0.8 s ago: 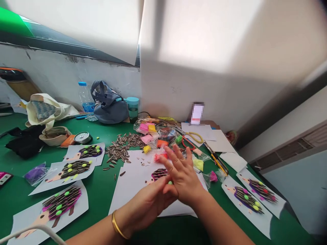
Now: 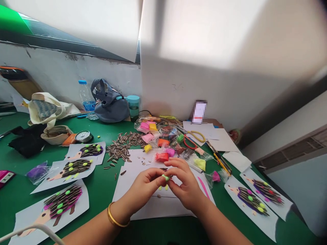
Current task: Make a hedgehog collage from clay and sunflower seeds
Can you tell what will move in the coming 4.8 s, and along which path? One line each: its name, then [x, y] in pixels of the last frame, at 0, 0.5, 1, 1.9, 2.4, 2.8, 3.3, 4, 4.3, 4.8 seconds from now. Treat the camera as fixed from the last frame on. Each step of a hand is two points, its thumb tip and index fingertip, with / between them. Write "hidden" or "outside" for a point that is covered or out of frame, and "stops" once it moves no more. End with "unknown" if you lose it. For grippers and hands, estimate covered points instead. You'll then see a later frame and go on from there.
small green clay piece: [166, 178] [166, 180] [167, 179] [162, 177] [159, 172] [156, 168] [148, 165] [153, 165] [153, 166] [148, 161]
left hand: [168, 177]/[170, 177] [168, 176]/[166, 180] [167, 179]/[164, 178] [166, 179]/[166, 177] [163, 172]/[164, 177] [158, 166]/[162, 169] [142, 159]/[151, 159] [135, 156]/[157, 155] [133, 155]/[156, 155] [131, 155]/[152, 153]
right hand: [169, 178]/[165, 176] [167, 180]/[164, 182] [169, 181]/[167, 181] [168, 179]/[160, 174] [171, 173]/[169, 175] [166, 178]/[164, 176] [135, 223]/[134, 186] [135, 241]/[136, 183] [137, 242]/[137, 183] [140, 228]/[136, 189]

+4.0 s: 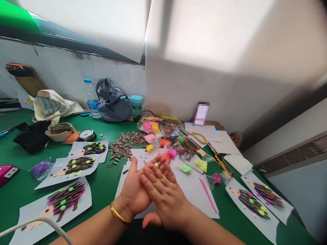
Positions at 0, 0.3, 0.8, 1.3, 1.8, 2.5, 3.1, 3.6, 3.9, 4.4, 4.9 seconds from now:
small green clay piece: [156, 165] [156, 165] [152, 160] [155, 165] hidden hidden hidden hidden hidden hidden [165, 176]
small green clay ball: hidden hidden hidden hidden [170, 169] [165, 171] [163, 171] [164, 171] [163, 172] hidden hidden
left hand: [139, 154]/[160, 155] [137, 154]/[159, 154] [135, 154]/[155, 152] [139, 154]/[159, 154] [150, 155]/[150, 155] [152, 157]/[151, 158] [153, 157]/[151, 158] [153, 159]/[152, 159] [152, 159]/[154, 157] [164, 167]/[165, 159] [166, 171]/[165, 180]
right hand: [138, 239]/[140, 181] [140, 239]/[141, 182] [144, 226]/[140, 187] [154, 191]/[150, 188] [172, 171]/[170, 169] [167, 171]/[166, 172] [165, 172]/[164, 171] [167, 171]/[166, 173] [165, 172]/[164, 173] [163, 178]/[162, 169] [167, 177]/[163, 172]

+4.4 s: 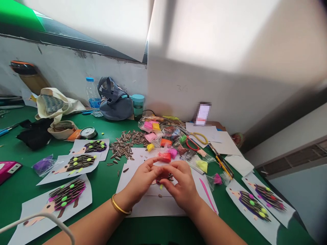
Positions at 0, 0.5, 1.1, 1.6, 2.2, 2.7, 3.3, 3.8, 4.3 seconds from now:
small green clay piece: hidden [165, 175] [164, 171] [162, 175] hidden hidden hidden [153, 174] [149, 172]
left hand: [164, 166]/[165, 158] [166, 170]/[165, 179] [168, 174]/[164, 183] [167, 176]/[165, 178] [166, 172]/[166, 174] [163, 166]/[165, 166] [159, 168]/[168, 169] [140, 153]/[164, 154] [138, 154]/[161, 152]
right hand: [163, 177]/[162, 168] [166, 176]/[163, 171] [167, 176]/[164, 176] [168, 177]/[166, 177] [169, 174]/[166, 171] [173, 171]/[168, 166] [155, 191]/[144, 179] [144, 216]/[151, 167] outside/[137, 184]

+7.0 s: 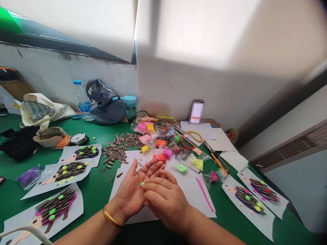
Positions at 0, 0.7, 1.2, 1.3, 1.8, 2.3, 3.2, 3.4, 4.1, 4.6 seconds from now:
small green clay ball: [143, 184] [163, 183] [163, 184] [162, 182] hidden hidden [162, 178] [164, 174] [166, 169] [162, 175]
left hand: [141, 160]/[156, 161] [155, 169]/[154, 171] [164, 179]/[163, 184] [163, 178]/[160, 184] [162, 178]/[160, 186] [163, 177]/[158, 185] [151, 168]/[150, 162] [146, 160]/[146, 159] [141, 156]/[143, 157] [143, 157]/[145, 158]
right hand: [146, 199]/[143, 199] [163, 186]/[162, 182] [158, 187]/[161, 181] [157, 188]/[159, 179] [159, 185]/[159, 180] [159, 184]/[159, 180] [164, 180]/[162, 178] [166, 177]/[164, 175] [169, 171]/[166, 169] [165, 176]/[163, 176]

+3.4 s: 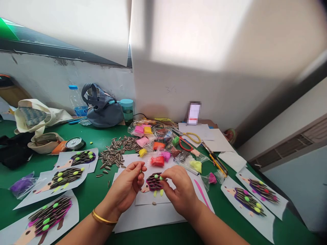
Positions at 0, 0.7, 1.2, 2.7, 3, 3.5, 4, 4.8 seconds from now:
small green clay ball: [161, 178] [164, 173] [160, 179] [155, 185] [154, 185] [154, 185] [154, 186] hidden
left hand: [143, 164]/[143, 163] [139, 160]/[141, 160] [140, 161]/[142, 162] [141, 161]/[143, 163] [141, 161]/[143, 163] [141, 162]/[143, 163] [144, 164]/[143, 162] [157, 181]/[156, 171]
right hand: [163, 181]/[161, 179] [167, 174]/[164, 173] [163, 180]/[160, 180] [157, 185]/[156, 185] [156, 185]/[155, 185] [156, 186]/[155, 185] [156, 184]/[154, 183] [156, 185]/[152, 181]

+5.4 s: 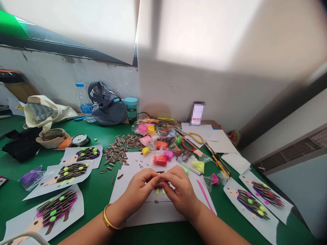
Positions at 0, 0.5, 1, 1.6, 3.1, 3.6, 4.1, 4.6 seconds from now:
left hand: [161, 178]/[163, 184] [150, 164]/[152, 169] [148, 162]/[149, 163] [156, 172]/[155, 175] [162, 182]/[163, 189] [163, 182]/[164, 189] [163, 184]/[163, 191] [163, 181]/[168, 181]
right hand: [162, 182]/[157, 177] [169, 175]/[166, 175] [168, 177]/[165, 178] [163, 179]/[162, 179] [161, 187]/[159, 181] [162, 188]/[158, 181] [162, 188]/[159, 183] [168, 189]/[162, 175]

